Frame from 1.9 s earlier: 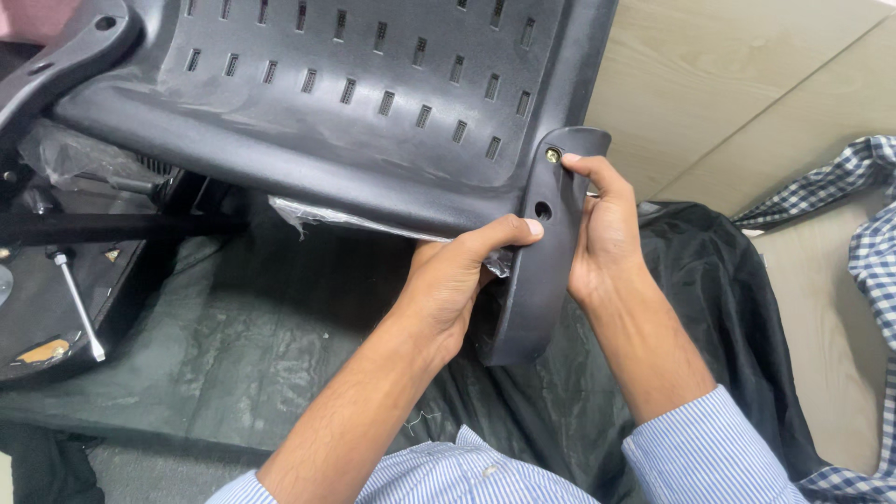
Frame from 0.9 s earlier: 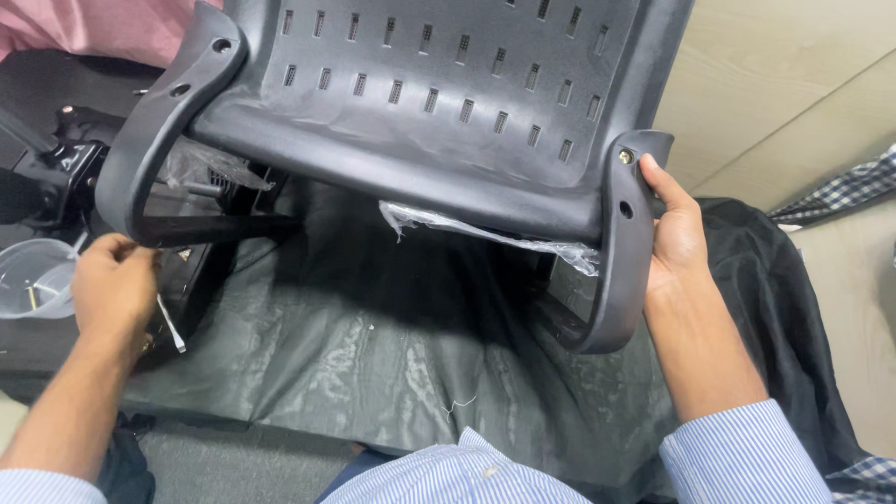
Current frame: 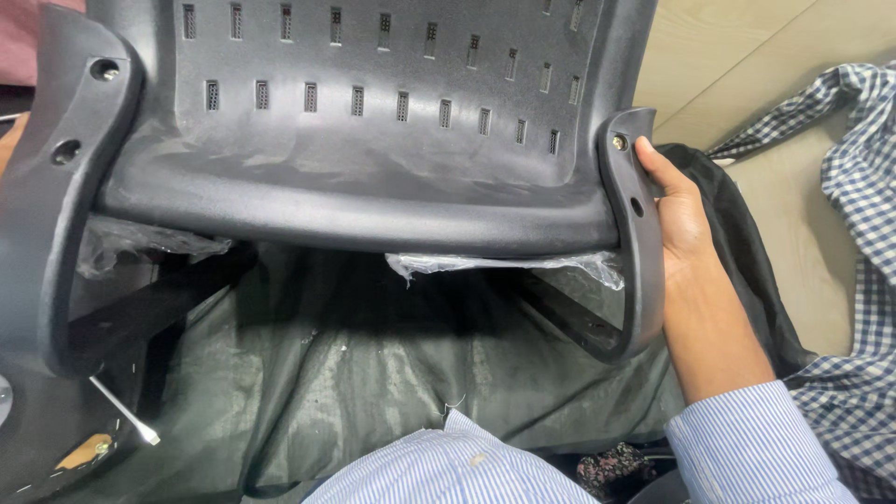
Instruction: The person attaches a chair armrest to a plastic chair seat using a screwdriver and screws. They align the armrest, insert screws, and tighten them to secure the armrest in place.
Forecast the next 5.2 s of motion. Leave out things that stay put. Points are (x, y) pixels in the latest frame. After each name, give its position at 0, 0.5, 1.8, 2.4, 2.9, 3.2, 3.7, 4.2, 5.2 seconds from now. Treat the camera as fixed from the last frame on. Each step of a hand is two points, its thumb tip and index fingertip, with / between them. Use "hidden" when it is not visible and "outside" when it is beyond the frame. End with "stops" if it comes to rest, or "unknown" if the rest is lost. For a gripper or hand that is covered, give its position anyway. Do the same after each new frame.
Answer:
black-handled screwdriver with dark shaft: hidden hidden (216, 282) outside outside (708, 7) (763, 26) outside outside
black plastic armrest: (645, 252) (639, 258) (583, 224) (571, 229) (576, 235) (582, 234) (584, 235) (577, 232) (574, 230)
slotted black plastic chair shell: (375, 98) (359, 106) (398, 61) (398, 50) (397, 42) (399, 39) (399, 42) (398, 38) (389, 32)
brass screw: (619, 141) (609, 144) (597, 122) (589, 134) (595, 135) (720, 136) (709, 134) (699, 132) (721, 124)
left hand: (122, 145)/(93, 137) (128, 138)/(103, 136) (345, 287)/(212, 257) outside (763, 29)/outside (743, 45)/(708, 2) (761, 71)/(753, 13) (759, 31)/outside (754, 12)/outside
right hand: (643, 140)/(599, 147) (635, 141)/(592, 146) (628, 122)/(570, 138) (619, 130)/(564, 148) (621, 129)/(565, 149) (630, 125)/(573, 135) (630, 125)/(563, 148) (621, 126)/(573, 141) (618, 120)/(567, 146)

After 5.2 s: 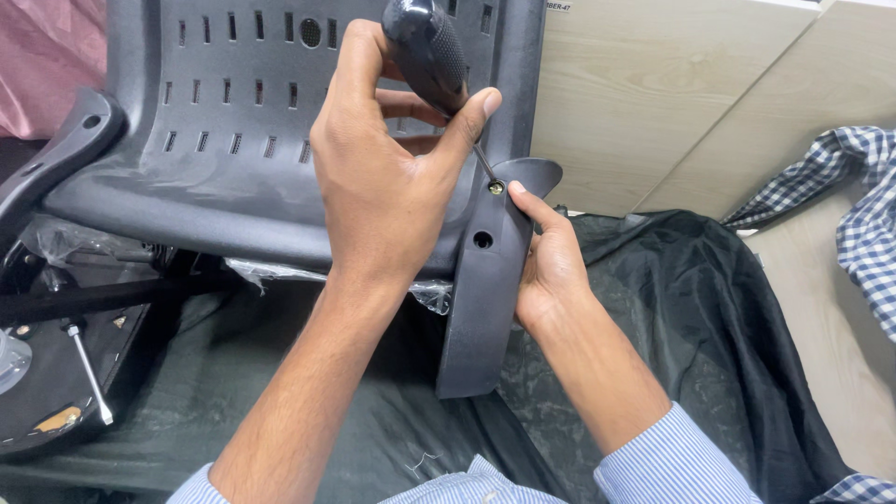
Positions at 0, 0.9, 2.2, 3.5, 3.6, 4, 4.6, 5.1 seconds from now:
black-handled screwdriver with dark shaft: (444, 84) (442, 97) (488, 97) (483, 106) (472, 91) (482, 96) (461, 108) (497, 56)
left hand: (499, 98)/(437, 83) (497, 105)/(436, 92) (520, 122)/(484, 32) (528, 115)/(476, 38) (509, 99)/(475, 23) (495, 97)/(506, 52) (452, 4)/(459, 137) outside/(522, 36)

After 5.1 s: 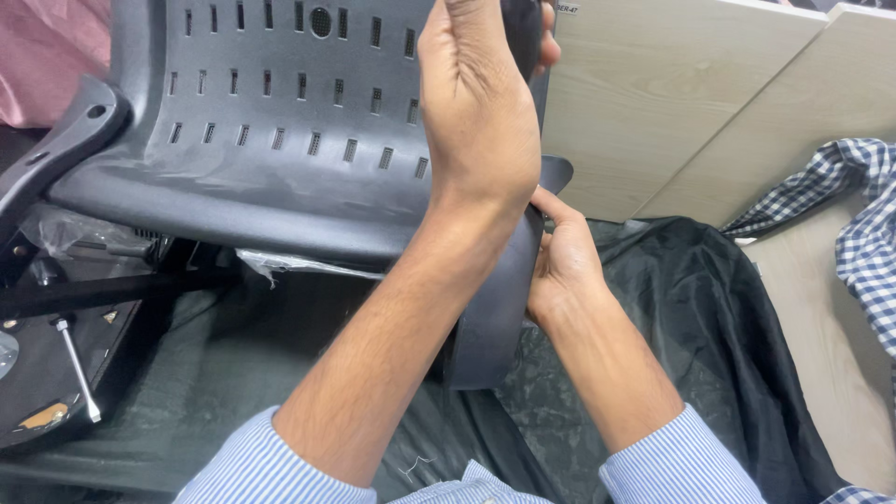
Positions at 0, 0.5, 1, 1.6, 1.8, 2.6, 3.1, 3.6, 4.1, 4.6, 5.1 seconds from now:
black-handled screwdriver with dark shaft: (524, 56) (542, 80) (498, 96) (350, 142) (381, 151) (443, 143) (462, 138) (540, 146) (538, 117) (531, 101) (553, 87)
black plastic armrest: (504, 283) (508, 295) (495, 285) (500, 293) (500, 290) (525, 284) (529, 285) (532, 319) (527, 284) (526, 284) (538, 302)
slotted black plastic chair shell: (308, 112) (307, 119) (307, 118) (310, 132) (307, 125) (329, 124) stops
left hand: outside/(548, 37) (494, 10)/(570, 80) outside/(515, 89) (312, 57)/(316, 58) (325, 81)/(364, 122) (420, 80)/(448, 115) (454, 88)/(469, 114) (589, 110)/(593, 172) (540, 38)/(557, 123) outside/(529, 104) (620, 45)/(615, 99)
right hand: (526, 179)/(490, 208) (525, 181)/(498, 208) (524, 185)/(493, 207) (511, 200)/(499, 206) (516, 189)/(493, 197) (550, 186)/(514, 207) (553, 188)/(516, 209) (553, 184)/(520, 188) (544, 181)/(516, 198) (541, 184)/(520, 202) (545, 180)/(519, 183)

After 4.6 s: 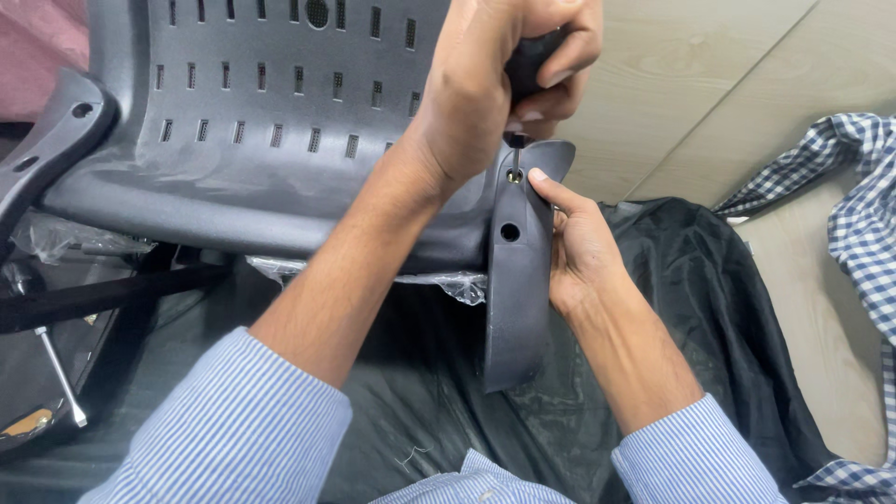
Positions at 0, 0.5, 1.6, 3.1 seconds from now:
black-handled screwdriver with dark shaft: (525, 84) (548, 69) (562, 85) (356, 108)
black plastic armrest: (518, 273) (531, 291) (541, 271) (533, 271)
slotted black plastic chair shell: (307, 109) (312, 110) (328, 110) (319, 115)
brass screw: (515, 176) hidden (544, 170) (528, 174)
left hand: outside/(523, 87) (621, 22)/(613, 81) outside/(561, 107) outside/(352, 31)
right hand: (533, 170)/(511, 189) (537, 166)/(509, 169) (552, 171)/(527, 180) (537, 199)/(516, 201)

